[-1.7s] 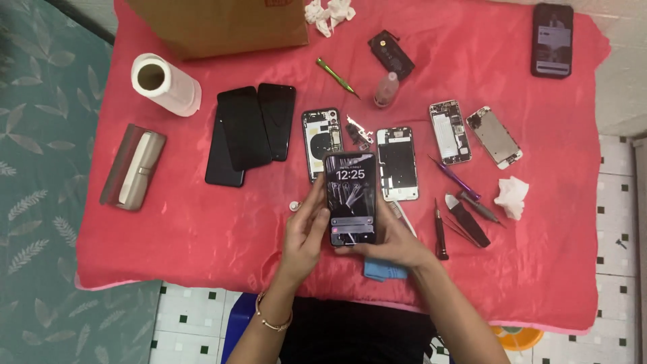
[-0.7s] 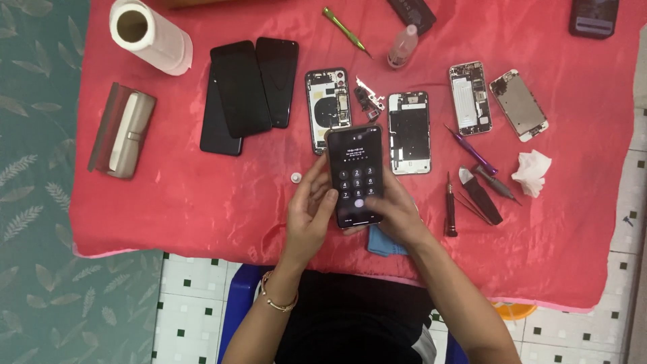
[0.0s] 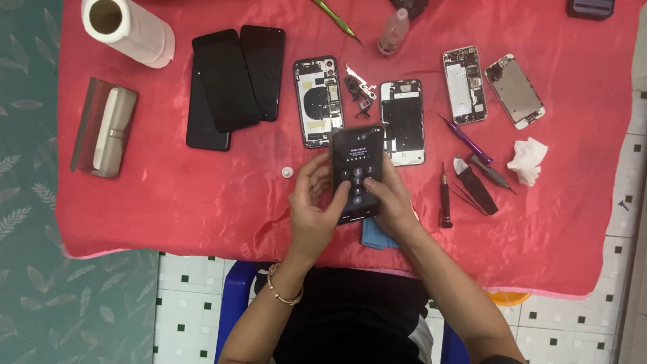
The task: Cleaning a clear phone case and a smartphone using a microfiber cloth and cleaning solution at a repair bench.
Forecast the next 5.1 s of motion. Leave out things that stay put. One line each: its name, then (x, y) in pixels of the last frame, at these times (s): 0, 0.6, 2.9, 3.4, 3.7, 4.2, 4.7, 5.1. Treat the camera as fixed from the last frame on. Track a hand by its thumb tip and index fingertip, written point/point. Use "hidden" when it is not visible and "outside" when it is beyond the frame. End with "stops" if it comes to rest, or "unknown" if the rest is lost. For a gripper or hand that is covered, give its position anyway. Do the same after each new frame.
black smartphone with passcode screen: (358, 173) (350, 172) outside outside stops
blue triple-camera iPhone: (589, 8) (589, 8) (589, 8) outside outside outside (233, 280) (223, 281)
black phone case: (589, 8) (589, 8) (589, 8) outside outside outside (233, 280) (223, 281)
left hand: (347, 184)/(325, 152) (319, 189)/(319, 158) unknown
right hand: (363, 181)/(360, 150) (359, 189)/(361, 148) outside outside outside (592, 2)/outside (261, 279)/(290, 197) (309, 276)/(297, 245)

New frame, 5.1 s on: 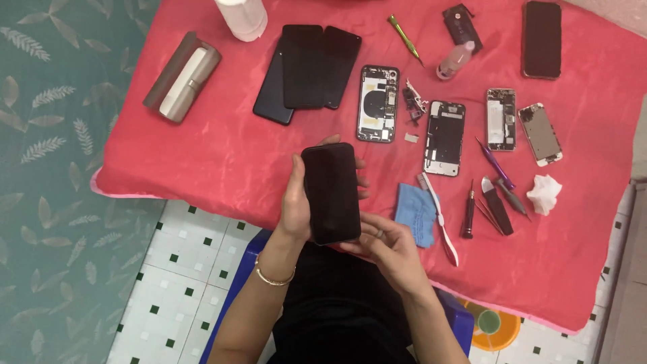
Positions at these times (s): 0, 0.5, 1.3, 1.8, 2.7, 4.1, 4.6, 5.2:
blue triple-camera iPhone: (332, 193) (355, 182) (354, 168) (347, 168) (374, 197) (388, 176) stops
black phone case: (332, 193) (352, 185) (347, 171) (339, 172) (327, 184) (288, 163) stops
left hand: (297, 155)/(339, 138) (324, 140)/(366, 133) (306, 151)/(341, 120) (295, 149)/(328, 118) (310, 157)/(323, 131) (287, 136)/(271, 108) (370, 188)/(367, 164) (377, 188)/(362, 160)
right hand: (360, 237)/(352, 209) (368, 232)/(364, 204) (354, 228)/(348, 214) (346, 227)/(344, 216) (391, 252)/(357, 213) (363, 208)/(392, 185) (356, 208)/(389, 186) (447, 216)/(452, 208)

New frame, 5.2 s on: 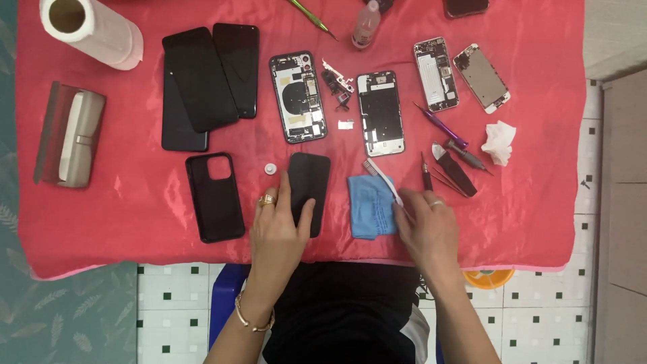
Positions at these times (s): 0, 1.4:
white toothbrush: (397, 198) (425, 188)
left hand: (310, 202)/(286, 175) (317, 217)/(313, 219)
right hand: (395, 206)/(399, 194) (424, 199)/(425, 190)

